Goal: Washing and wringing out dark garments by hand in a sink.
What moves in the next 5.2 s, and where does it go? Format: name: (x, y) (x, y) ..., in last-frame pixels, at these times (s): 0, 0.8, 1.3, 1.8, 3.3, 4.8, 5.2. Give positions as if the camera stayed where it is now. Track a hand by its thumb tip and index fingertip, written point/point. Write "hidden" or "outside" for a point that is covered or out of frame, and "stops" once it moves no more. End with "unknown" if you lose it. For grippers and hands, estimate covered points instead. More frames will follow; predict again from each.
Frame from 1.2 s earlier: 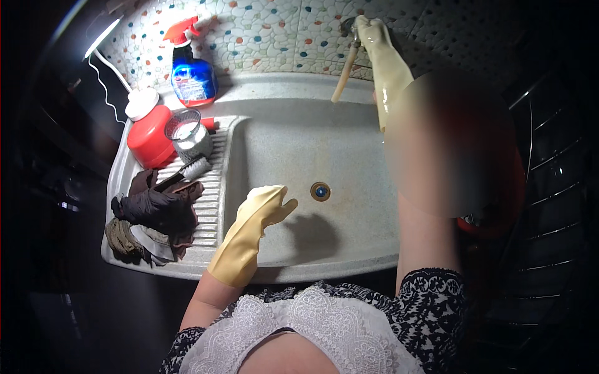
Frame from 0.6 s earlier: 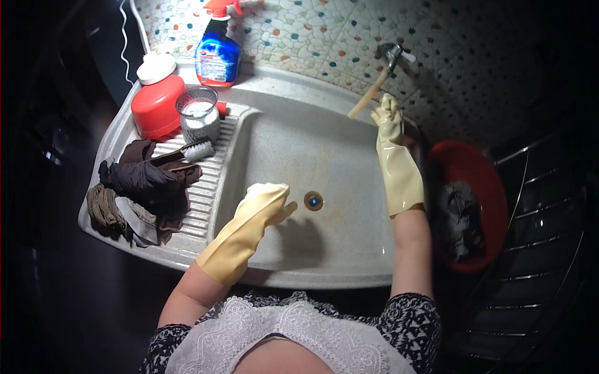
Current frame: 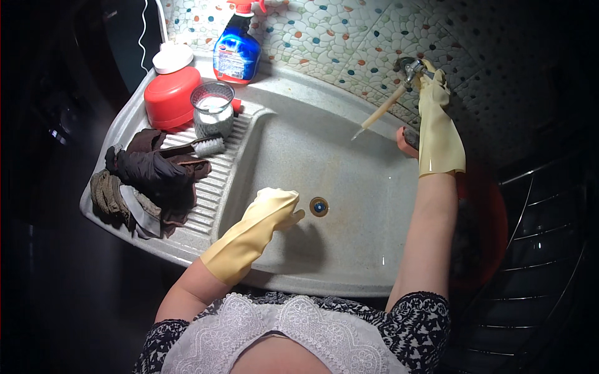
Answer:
round metal drain stopper: (319, 207) (311, 206) (307, 207) (301, 205) (299, 203) (300, 208) (305, 205)
left hand: (300, 215)/(283, 207) (306, 213)/(288, 206) (305, 212)/(287, 206) (291, 216)/(290, 215) (298, 215)/(295, 213) (294, 218)/(288, 218) (304, 218)/(288, 214)
right hand: (432, 74)/(430, 77) (320, 211)/(329, 214) (326, 197)/(333, 205) (324, 209)/(332, 212) (322, 203)/(333, 208) (320, 202)/(328, 215) (319, 200)/(325, 213)

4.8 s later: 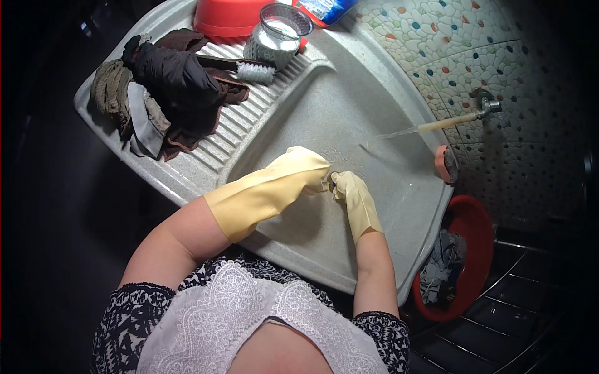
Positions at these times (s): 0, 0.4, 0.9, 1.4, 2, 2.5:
left hand: (310, 185)/(303, 182) (322, 190)/(306, 178) (316, 183)/(305, 178) (317, 186)/(306, 183) (326, 189)/(308, 180) (325, 191)/(305, 182)

